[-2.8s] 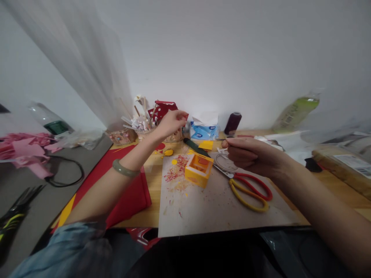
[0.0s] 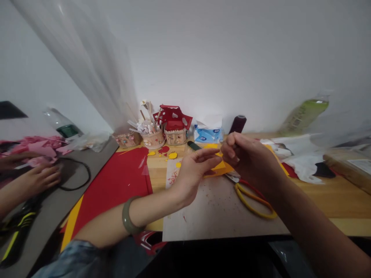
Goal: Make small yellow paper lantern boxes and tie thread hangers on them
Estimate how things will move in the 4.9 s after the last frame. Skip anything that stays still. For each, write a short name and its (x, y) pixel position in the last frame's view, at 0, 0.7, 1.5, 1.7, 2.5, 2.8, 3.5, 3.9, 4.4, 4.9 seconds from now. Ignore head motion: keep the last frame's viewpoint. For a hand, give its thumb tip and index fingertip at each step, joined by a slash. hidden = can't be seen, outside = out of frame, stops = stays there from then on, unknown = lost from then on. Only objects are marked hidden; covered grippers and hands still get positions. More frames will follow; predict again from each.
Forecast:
left hand: (223, 157)/(220, 150) (220, 151)/(218, 148) (225, 164)/(221, 153) (227, 163)/(224, 152) (216, 145)/(213, 149) (213, 144)/(211, 149) (214, 148)/(212, 151) (213, 151)/(213, 147) (222, 155)/(221, 151) (218, 154)/(216, 153)
right hand: (229, 136)/(231, 147) (227, 148)/(241, 158) (232, 154)/(242, 164) (232, 154)/(243, 165) (233, 144)/(223, 149) (249, 151)/(248, 153) (218, 155)/(216, 159) (223, 152)/(223, 158) (218, 158)/(220, 165) (217, 159)/(220, 167)

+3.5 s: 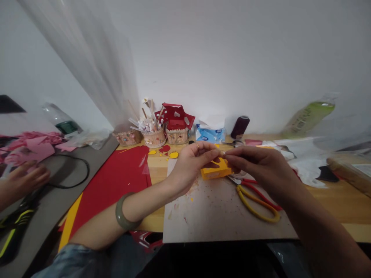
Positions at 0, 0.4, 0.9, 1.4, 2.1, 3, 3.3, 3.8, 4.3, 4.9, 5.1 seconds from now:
dark red thread: hidden hidden hidden hidden hidden (215, 145) (201, 113) (205, 122) (225, 139) (200, 116) (216, 127)
left hand: (220, 149)/(218, 153) (218, 152)/(218, 148) (228, 157)/(227, 153) (224, 156)/(222, 154) (215, 157)/(220, 149) (198, 126)/(199, 130) (160, 84)/(162, 79) (167, 102)/(166, 102) (222, 129)/(217, 132) (155, 97)/(154, 107) (188, 115)/(183, 117)
right hand: (224, 158)/(221, 161) (229, 154)/(228, 160) (224, 160)/(225, 168) (223, 161)/(225, 169) (222, 156)/(225, 165) (225, 158)/(223, 161) (231, 144)/(230, 149) (237, 140)/(235, 144) (227, 145)/(226, 151) (252, 131)/(248, 137) (246, 134)/(243, 139)

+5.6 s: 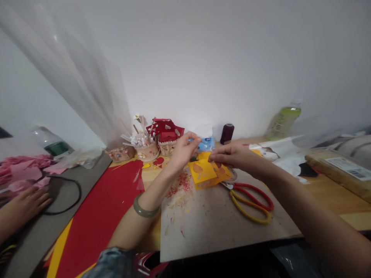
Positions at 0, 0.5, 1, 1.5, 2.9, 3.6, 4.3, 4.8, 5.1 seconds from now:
dark red thread: (206, 148) (195, 144) (192, 145) (193, 144) (198, 140) (196, 144) (195, 145) (195, 139) (208, 139)
left hand: (202, 138)/(198, 143) (173, 123)/(170, 127) (162, 120)/(160, 125) (160, 119)/(156, 125) (194, 135)/(189, 140) (191, 132)/(187, 137) (162, 122)/(158, 125) (163, 121)/(158, 126) (174, 130)/(173, 132)
right hand: (209, 159)/(210, 164) (216, 165)/(219, 172) (222, 169)/(223, 174) (225, 170)/(225, 175) (205, 149)/(202, 146) (201, 156)/(202, 162) (229, 166)/(229, 171) (231, 155)/(229, 162) (241, 146)/(239, 145)

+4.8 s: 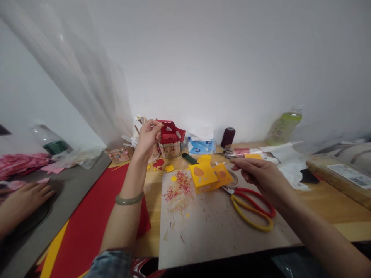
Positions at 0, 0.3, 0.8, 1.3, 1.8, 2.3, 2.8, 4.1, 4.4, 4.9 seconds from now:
dark red thread: (197, 142) (211, 143) (204, 159) (208, 166) (208, 169) (211, 176) (225, 142) (230, 156) (228, 161) (266, 154)
left hand: (165, 123)/(160, 127) (177, 132)/(175, 134) (208, 147)/(206, 150) (212, 150)/(213, 156) (210, 151)/(211, 155) (213, 157)/(211, 159) (205, 161)/(205, 163) (177, 180)/(176, 182) (173, 190)/(169, 192) (175, 225)/(182, 217)
right hand: (234, 159)/(232, 166) (244, 151)/(241, 149) (219, 145)/(211, 150) (217, 149)/(209, 151) (218, 145)/(212, 145) (210, 152)/(206, 155) (247, 120)/(247, 123) (298, 128)/(292, 128) (296, 128)/(289, 129) (281, 123)/(283, 121)

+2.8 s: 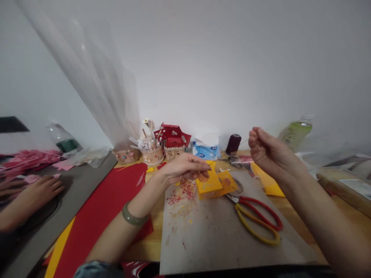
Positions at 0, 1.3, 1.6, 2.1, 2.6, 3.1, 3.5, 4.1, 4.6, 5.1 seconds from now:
dark red thread: (231, 150) (236, 163) (233, 168) (272, 164) (239, 173) (218, 172) (209, 150) (206, 151) (208, 152) (212, 148)
left hand: (210, 168)/(210, 170) (182, 184)/(180, 187) (177, 195)/(173, 196) (178, 230)/(185, 223) (231, 157)/(234, 151) (224, 146)/(220, 148) (198, 136)/(193, 141) (160, 138)/(155, 142) (155, 134)/(152, 137) (158, 134)/(156, 134)
right hand: (254, 129)/(254, 132) (307, 139)/(300, 138) (305, 138)/(298, 139) (289, 133)/(291, 132) (242, 143)/(240, 145) (226, 145)/(212, 152) (224, 162)/(230, 176) (260, 164)/(265, 169) (266, 167)/(274, 172) unknown

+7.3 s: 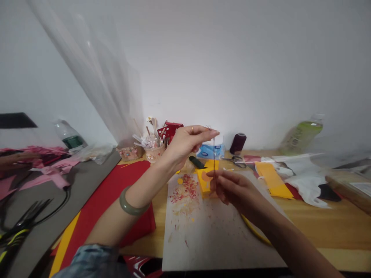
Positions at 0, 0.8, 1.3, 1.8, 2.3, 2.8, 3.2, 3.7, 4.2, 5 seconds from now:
dark red thread: (214, 156) (213, 159) (209, 160) (216, 161) (215, 165) (217, 174) (221, 177) (222, 178) (222, 180) (221, 182)
left hand: (221, 132)/(216, 139) (221, 132)/(219, 139) (224, 135)/(217, 144) (228, 138)/(216, 146) (228, 143)/(220, 148) (231, 152)/(220, 154) (211, 143)/(216, 144) (226, 159)/(227, 158) (221, 152)/(219, 152) (217, 145)/(213, 152)
right hand: (214, 176)/(206, 178) (224, 167)/(215, 162) (210, 177)/(202, 162) (210, 186)/(207, 170) (214, 168)/(207, 157) (220, 159)/(222, 170) (223, 157)/(231, 173) (223, 158)/(238, 178) (224, 159)/(241, 177) (218, 165)/(227, 178)

